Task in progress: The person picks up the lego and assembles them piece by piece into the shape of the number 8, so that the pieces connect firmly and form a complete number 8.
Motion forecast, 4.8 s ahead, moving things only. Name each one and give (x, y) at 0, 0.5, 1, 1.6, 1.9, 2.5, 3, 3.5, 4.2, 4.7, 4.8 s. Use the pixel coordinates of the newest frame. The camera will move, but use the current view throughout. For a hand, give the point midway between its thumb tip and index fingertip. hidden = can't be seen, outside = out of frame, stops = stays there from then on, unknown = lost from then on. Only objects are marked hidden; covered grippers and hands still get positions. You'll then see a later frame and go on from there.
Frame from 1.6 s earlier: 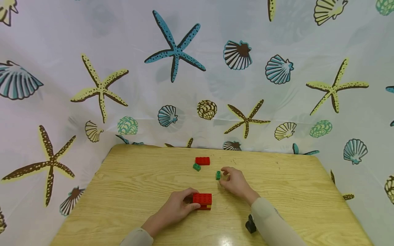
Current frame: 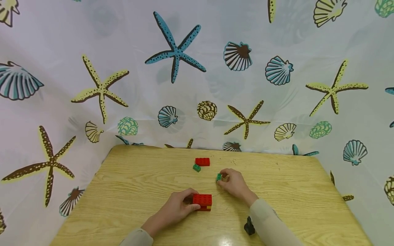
small green lego brick: (219, 177) (215, 179) (213, 184) (212, 189) (212, 192) (210, 196) stops
right hand: (206, 172) (203, 174) (200, 178) (200, 183) (199, 186) (198, 189) stops

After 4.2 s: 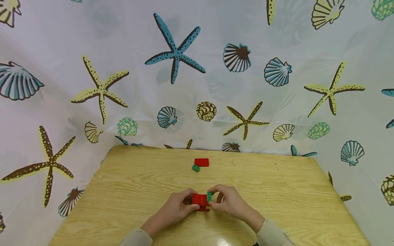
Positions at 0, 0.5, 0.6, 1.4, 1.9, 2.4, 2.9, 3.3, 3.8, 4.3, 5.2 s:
left hand: (190, 194) (190, 193) (190, 193) (183, 173) (183, 166) (184, 164) (186, 163) (187, 163) (188, 164) (187, 165) (184, 170)

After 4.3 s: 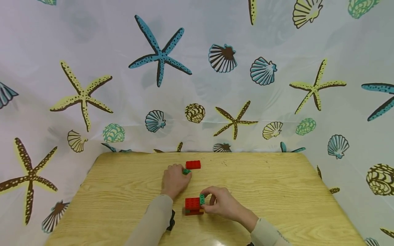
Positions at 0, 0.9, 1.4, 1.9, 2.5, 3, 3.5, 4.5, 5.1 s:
small green lego brick: (186, 172) (182, 177) (185, 184) (186, 190) (187, 195) stops
left hand: (178, 168) (175, 174) (178, 179) (179, 184) (181, 189) stops

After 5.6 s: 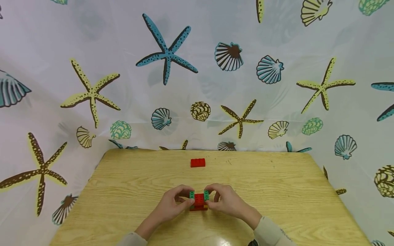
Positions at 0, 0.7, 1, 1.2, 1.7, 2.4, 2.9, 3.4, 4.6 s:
right hand: (194, 188) (198, 170) (197, 166) (196, 163) (195, 160) (193, 157) (192, 157) (191, 158) (193, 162)

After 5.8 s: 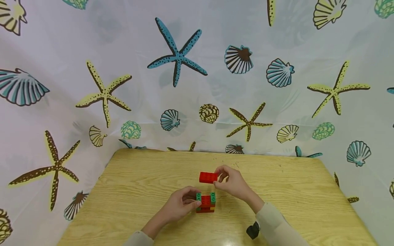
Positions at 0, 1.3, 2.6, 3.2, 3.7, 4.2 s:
long red lego brick: (209, 178) (206, 194) stops
right hand: (202, 173) (201, 187) stops

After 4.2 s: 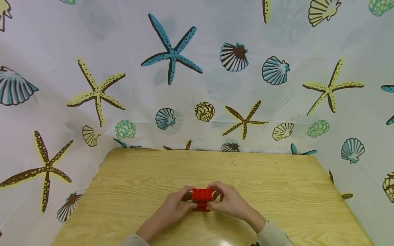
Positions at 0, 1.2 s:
red lego assembly with green and yellow pieces: (201, 206) (203, 194)
long red lego brick: (202, 195) (204, 175)
left hand: (188, 189) (188, 176)
right hand: (196, 189) (198, 172)

